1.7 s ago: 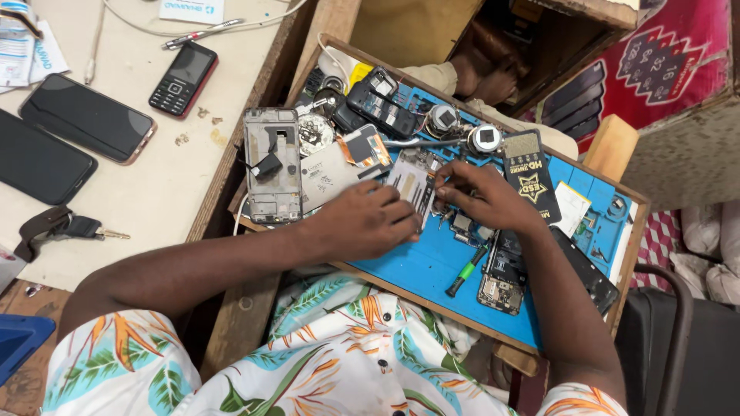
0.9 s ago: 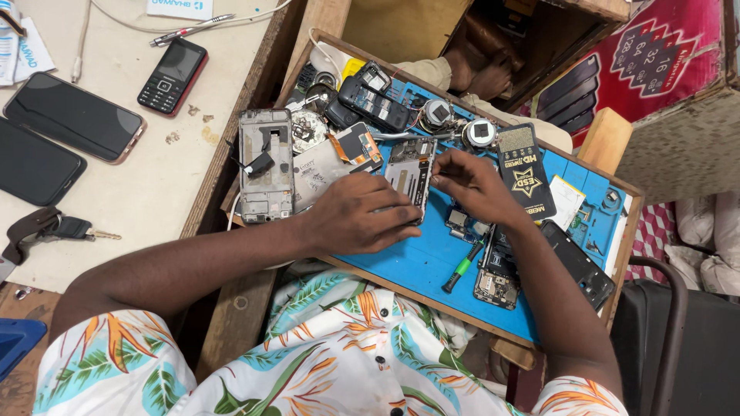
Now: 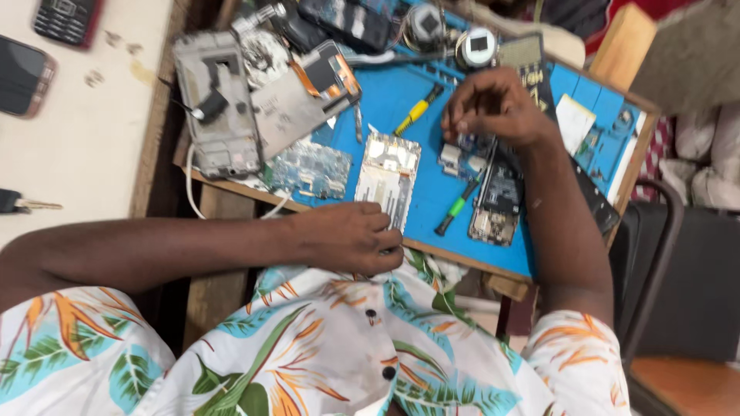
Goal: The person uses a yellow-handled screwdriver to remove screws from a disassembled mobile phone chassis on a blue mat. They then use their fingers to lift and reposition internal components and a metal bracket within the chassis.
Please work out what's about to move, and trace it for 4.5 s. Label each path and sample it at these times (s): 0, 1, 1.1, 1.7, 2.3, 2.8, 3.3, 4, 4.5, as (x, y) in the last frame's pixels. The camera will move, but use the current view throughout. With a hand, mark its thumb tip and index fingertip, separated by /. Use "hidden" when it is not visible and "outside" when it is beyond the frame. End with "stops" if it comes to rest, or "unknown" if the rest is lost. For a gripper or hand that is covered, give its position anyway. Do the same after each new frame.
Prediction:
open phone chassis with circuit board: (386, 185) (384, 136) (383, 133) (399, 236) (393, 208) (392, 138) (390, 129) stops
yellow-handled screwdriver: (419, 109) (419, 109) (419, 109) (419, 109) (406, 110) (428, 82) stops
small metal bracket: hidden hidden hidden (381, 159) (374, 150) (383, 71) stops
left hand: (374, 263)/(384, 251) (382, 206)/(407, 188) (383, 198)/(408, 178) (398, 297)/(418, 291) (387, 283)/(405, 276) (386, 221)/(399, 199) (406, 206)/(400, 169) (408, 146)/(410, 161) (405, 149)/(403, 162)
right hand: (459, 129)/(458, 123) (474, 108)/(472, 98) (476, 102)/(476, 94) (496, 81)/(496, 68) (492, 80)/(493, 68) (481, 93)/(483, 84) (448, 132)/(447, 121) (421, 139)/(419, 128) (417, 134)/(414, 129)

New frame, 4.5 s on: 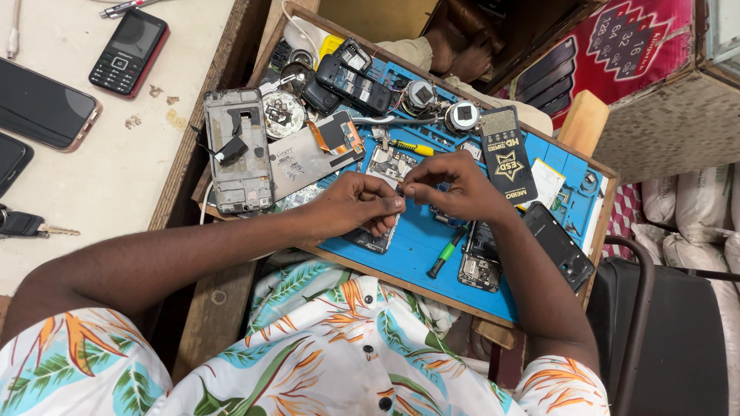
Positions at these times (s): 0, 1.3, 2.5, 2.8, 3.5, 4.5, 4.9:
left hand: (399, 204)/(397, 215) (389, 257)/(386, 237) (382, 254)/(389, 245) (382, 254)/(388, 244) stops
right hand: (409, 191)/(407, 187) (423, 179)/(421, 172) (411, 191)/(415, 182) (412, 190)/(413, 180) (410, 180)/(413, 175) stops

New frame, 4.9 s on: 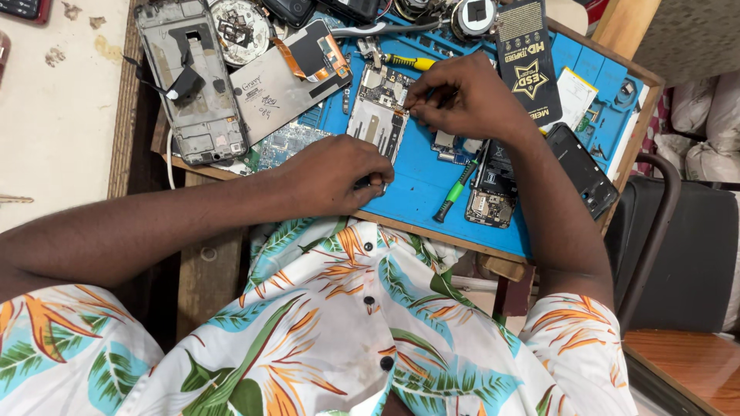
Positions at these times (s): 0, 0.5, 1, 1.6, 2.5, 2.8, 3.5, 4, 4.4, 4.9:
thin black antenna cable: hidden hidden hidden hidden (404, 149) (406, 158) (402, 150) (400, 144) (409, 134) (406, 137)
left hand: (371, 193)/(381, 184) (371, 195)/(381, 185) (371, 196)/(377, 185) (373, 194)/(380, 183) (375, 193)/(383, 174) (376, 194)/(385, 174) (379, 198)/(381, 177) (399, 161)/(391, 169) (398, 164)/(390, 173) (398, 166)/(391, 170)
right hand: (415, 108)/(409, 97) (416, 114)/(409, 102) (418, 116)/(413, 105) (412, 112)/(414, 99) (412, 103)/(410, 91) (409, 103)/(409, 89) (418, 127)/(401, 115) (417, 138)/(409, 127) (429, 117)/(426, 99) (425, 122)/(432, 106)

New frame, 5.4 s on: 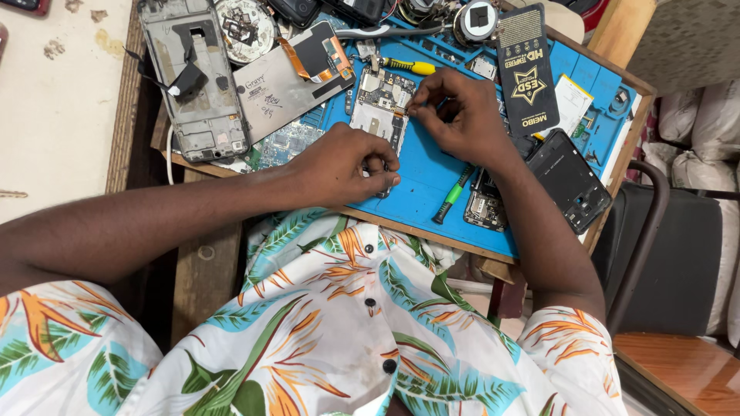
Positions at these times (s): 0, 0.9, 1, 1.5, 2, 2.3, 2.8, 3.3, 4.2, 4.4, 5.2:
left hand: (393, 182)/(389, 174) (393, 185)/(394, 171) (394, 185)/(394, 171) (393, 188)/(393, 173) (392, 187)/(393, 174) (392, 185)/(392, 172) (390, 183)/(393, 170) (389, 185)/(393, 173) (388, 185)/(391, 171) (388, 185)/(392, 171) (395, 170)/(395, 158)
right hand: (415, 108)/(421, 96) (416, 113)/(414, 98) (416, 115)/(415, 102) (415, 113)/(411, 96) (425, 128)/(406, 108) (426, 136)/(406, 110) (424, 141)/(401, 109) (427, 127)/(406, 105) (429, 122)/(403, 105) (427, 121)/(403, 104) (409, 112)/(414, 98)

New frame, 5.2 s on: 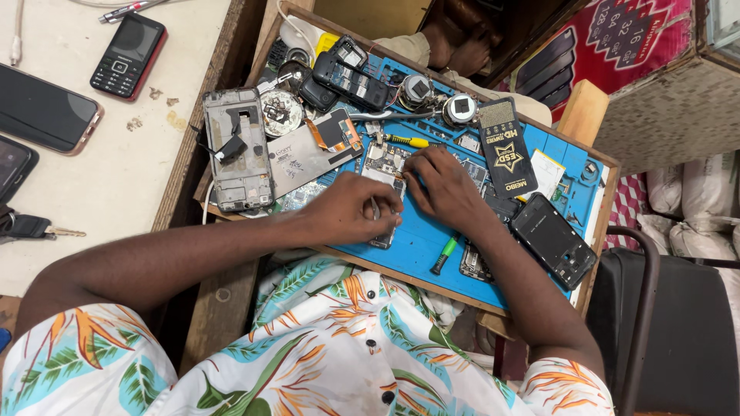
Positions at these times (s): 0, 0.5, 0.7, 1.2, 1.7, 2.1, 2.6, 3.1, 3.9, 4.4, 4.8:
left hand: (394, 224)/(394, 215) (398, 201)/(392, 183) (396, 199)/(390, 201) (391, 202)/(388, 202) (394, 207)/(391, 205) (392, 227)/(389, 221) (389, 228)/(389, 219) (388, 223)/(389, 215) stops
right hand: (405, 178)/(409, 167) (410, 188)/(416, 179) (406, 191)/(411, 179) (418, 177)/(413, 166) (411, 186)/(410, 183) (413, 174)/(409, 169) (406, 177)/(405, 168) stops

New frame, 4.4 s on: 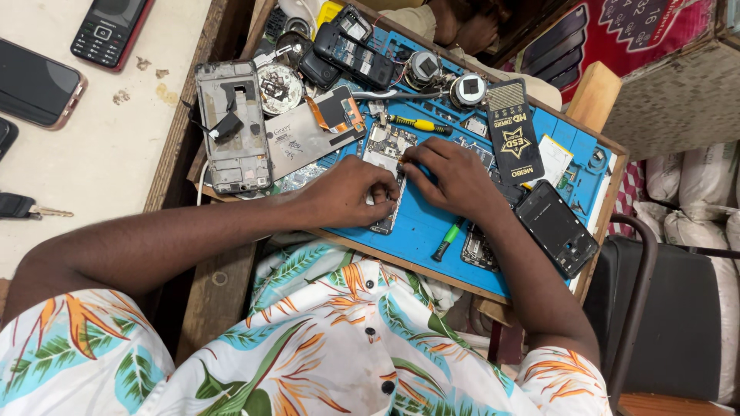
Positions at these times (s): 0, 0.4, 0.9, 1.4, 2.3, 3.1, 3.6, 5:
thin black antenna cable: hidden hidden hidden hidden (408, 172) (410, 178) (414, 172) (408, 190)
left hand: (387, 208)/(391, 199) (388, 207)/(392, 198) (387, 208)/(391, 197) (390, 209)/(391, 197) (402, 186)/(398, 175) (400, 188)/(396, 188) (400, 198)/(395, 196) (400, 239)/(389, 229)
right hand: (407, 170)/(409, 159) (403, 167)/(409, 157) (403, 172)/(401, 161) (405, 170)/(409, 162) (412, 171)/(419, 163) (420, 170)/(422, 167) (432, 150)/(437, 148) (413, 169)/(417, 162)

